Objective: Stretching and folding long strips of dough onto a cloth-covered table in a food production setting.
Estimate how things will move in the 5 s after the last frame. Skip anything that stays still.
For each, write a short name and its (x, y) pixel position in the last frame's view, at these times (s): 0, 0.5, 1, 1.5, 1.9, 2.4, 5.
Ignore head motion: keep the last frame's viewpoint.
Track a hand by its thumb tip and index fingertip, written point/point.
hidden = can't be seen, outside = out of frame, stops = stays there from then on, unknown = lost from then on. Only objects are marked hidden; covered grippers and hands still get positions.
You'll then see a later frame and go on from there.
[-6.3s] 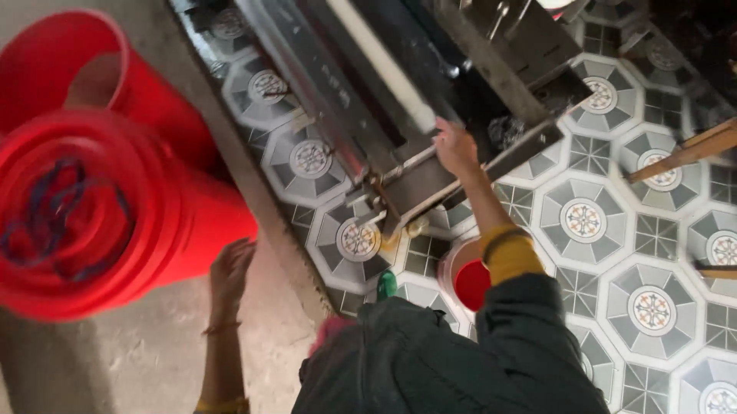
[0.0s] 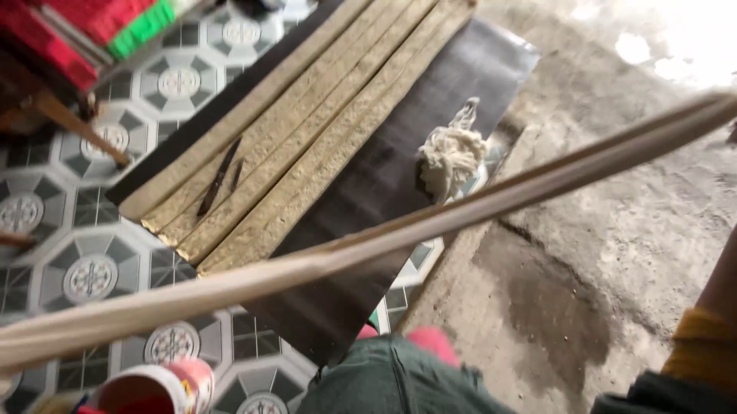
long pale dough strip: hidden (390, 175) (402, 143) (399, 152) stops
long white cheesecloth: hidden (380, 184) (403, 135) (399, 145) (384, 160) (387, 174) hidden

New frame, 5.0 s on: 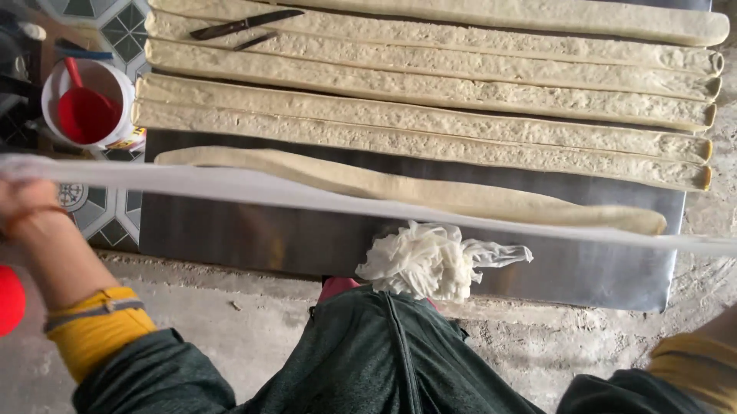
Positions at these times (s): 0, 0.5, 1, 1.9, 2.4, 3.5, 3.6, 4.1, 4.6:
long pale dough strip: (409, 191) (409, 191) (409, 191) (392, 181) (419, 187) (410, 187) (412, 184) (395, 177) (389, 178)

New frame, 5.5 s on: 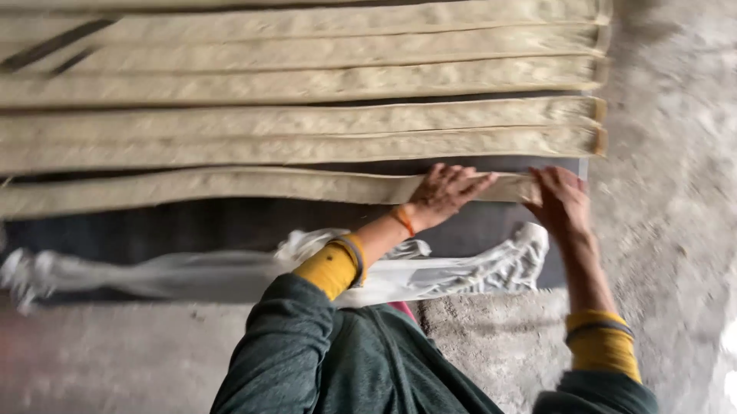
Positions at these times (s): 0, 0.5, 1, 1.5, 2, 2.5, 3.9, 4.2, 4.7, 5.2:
long pale dough strip: (259, 183) (290, 182) (274, 187) (224, 186) (192, 185) (146, 190) (198, 187) (217, 182) (259, 179) (274, 182)
left hand: (457, 206)/(490, 174) (299, 206)/(294, 160) (215, 198)/(192, 164) (131, 202)/(94, 167) (58, 213)/(7, 172) (20, 214)/outside (117, 202)/(86, 170) (159, 206)/(128, 168) (240, 194)/(223, 164) (324, 193)/(329, 164)
right hand: (521, 204)/(528, 168) (324, 205)/(312, 169) (215, 199)/(188, 173) (137, 197)/(106, 173) (73, 207)/(23, 179) (39, 207)/outside (89, 198)/(64, 174) (127, 192)/(113, 171) (231, 193)/(222, 168) (327, 194)/(327, 164)

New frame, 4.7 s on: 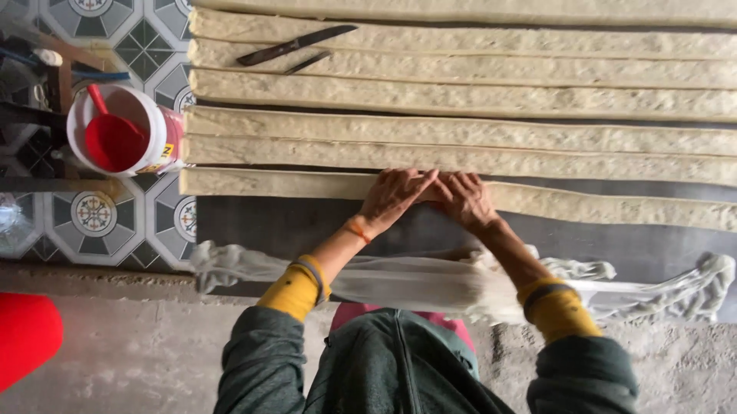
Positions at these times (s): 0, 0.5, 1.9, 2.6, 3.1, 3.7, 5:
long pale dough strip: (461, 192) (468, 196) (549, 199) (482, 194) (472, 193) (472, 191) (578, 195)
left hand: (418, 204)/(433, 174) (497, 210)/(533, 182) (656, 265)/(725, 227) (415, 206)/(428, 173) (433, 200)/(440, 172) (503, 205)/(530, 177) (691, 220)/outside
right hand: (431, 203)/(429, 178) (519, 212)/(531, 183) outside (464, 211)/(463, 180) (440, 204)/(439, 178) (509, 204)/(517, 182) outside

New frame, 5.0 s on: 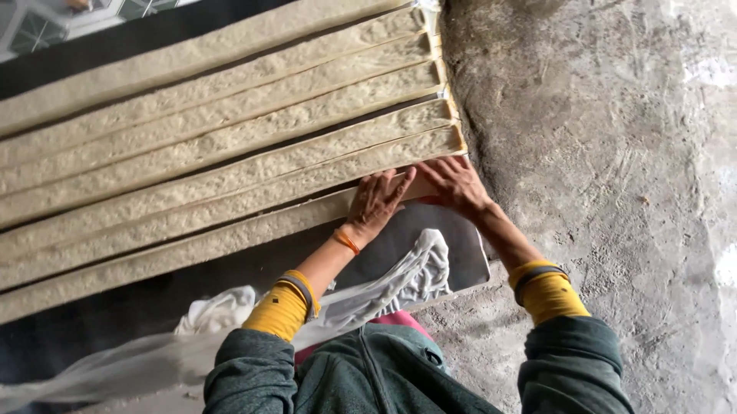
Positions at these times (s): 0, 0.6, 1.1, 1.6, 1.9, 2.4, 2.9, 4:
long pale dough strip: (207, 244) (239, 238) (231, 235) (185, 253) (187, 252) (197, 249) (190, 249) (154, 259)
left hand: (402, 204)/(414, 172) (440, 191)/(457, 163) (453, 190)/(464, 174) (331, 258)/(326, 242) (322, 252)/(314, 233) (375, 237)/(375, 211) (293, 268)/(287, 247) (161, 302)/(155, 281)
right hand: (418, 200)/(417, 163) (451, 191)/(460, 154) (461, 195)/(470, 154) (348, 258)/(334, 242) (333, 244)/(317, 231) (387, 223)/(379, 206) (410, 226)/(409, 201) (186, 297)/(180, 274)

